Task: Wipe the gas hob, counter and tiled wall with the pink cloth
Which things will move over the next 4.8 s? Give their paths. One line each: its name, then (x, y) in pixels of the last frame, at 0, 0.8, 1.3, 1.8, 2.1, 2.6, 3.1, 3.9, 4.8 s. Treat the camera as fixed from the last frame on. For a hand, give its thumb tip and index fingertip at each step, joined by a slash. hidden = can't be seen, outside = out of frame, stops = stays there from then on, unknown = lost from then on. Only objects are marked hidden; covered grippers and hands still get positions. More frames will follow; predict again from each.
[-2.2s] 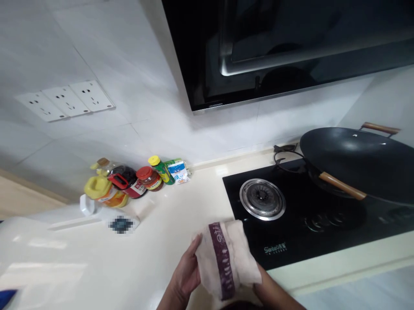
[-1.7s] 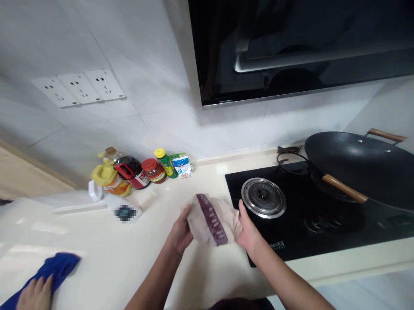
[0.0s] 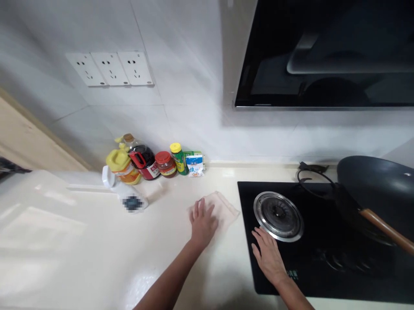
pink cloth with purple stripe: (215, 213) (191, 254) (220, 182) (244, 179) (260, 182) (242, 180) (207, 210) (184, 246) outside
left hand: (217, 222)/(215, 209) (200, 265)/(195, 244) (228, 183)/(228, 179) (253, 180)/(254, 178) (278, 189)/(273, 179) (251, 186)/(249, 179) (213, 218)/(213, 207) (193, 251)/(188, 235) (138, 299)/(127, 288)
right hand: (255, 245)/(252, 234) (254, 245)/(250, 234) (255, 245)/(249, 232) (254, 246)/(247, 231) (253, 243)/(248, 230) (255, 243)/(249, 231) (254, 245)/(252, 234) (257, 244)/(253, 234) outside/(342, 285)

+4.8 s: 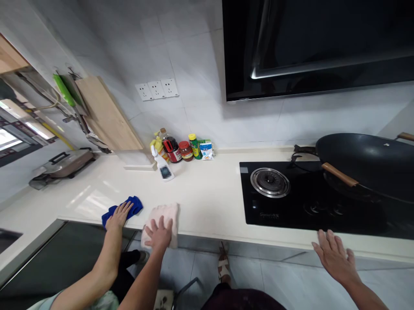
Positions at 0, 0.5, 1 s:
pink cloth with purple stripe: (162, 225) (208, 228) (250, 229)
left hand: (170, 219)/(163, 217) (219, 230)/(204, 224) unknown
right hand: (316, 244)/(320, 232) (315, 241)/(320, 232) (253, 251)/(242, 226)

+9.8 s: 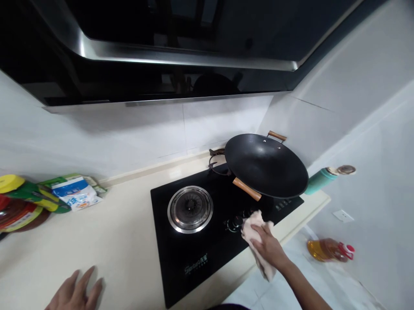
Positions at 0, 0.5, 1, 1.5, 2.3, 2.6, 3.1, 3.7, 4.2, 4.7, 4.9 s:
pink cloth with purple stripe: (258, 239) (270, 214) (226, 247) (223, 211) (192, 184) (175, 187) (162, 223) (192, 241) (217, 207) (183, 190) (166, 202)
right hand: (255, 238)/(252, 227) (262, 211)/(265, 205) (220, 257)/(217, 240) (216, 208)/(221, 200) (186, 186)/(187, 179) (168, 195)/(170, 185) (157, 244)/(151, 228) (191, 266)/(186, 250) (209, 205)/(211, 201) (174, 195)/(175, 186) (157, 212)/(158, 200)

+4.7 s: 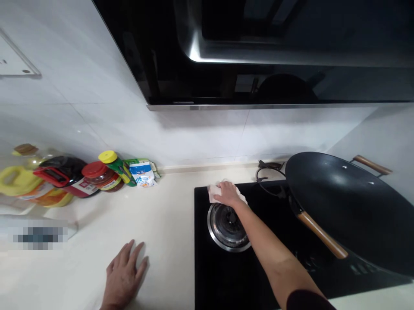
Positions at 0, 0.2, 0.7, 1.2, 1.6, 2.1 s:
pink cloth with purple stripe: (224, 194) (207, 201) (219, 252) (249, 267) (271, 233) (277, 222)
right hand: (214, 196)/(217, 187) (197, 208)/(200, 196) (212, 270)/(211, 249) (241, 272)/(240, 258) (273, 219)/(268, 212) (262, 222)/(269, 210)

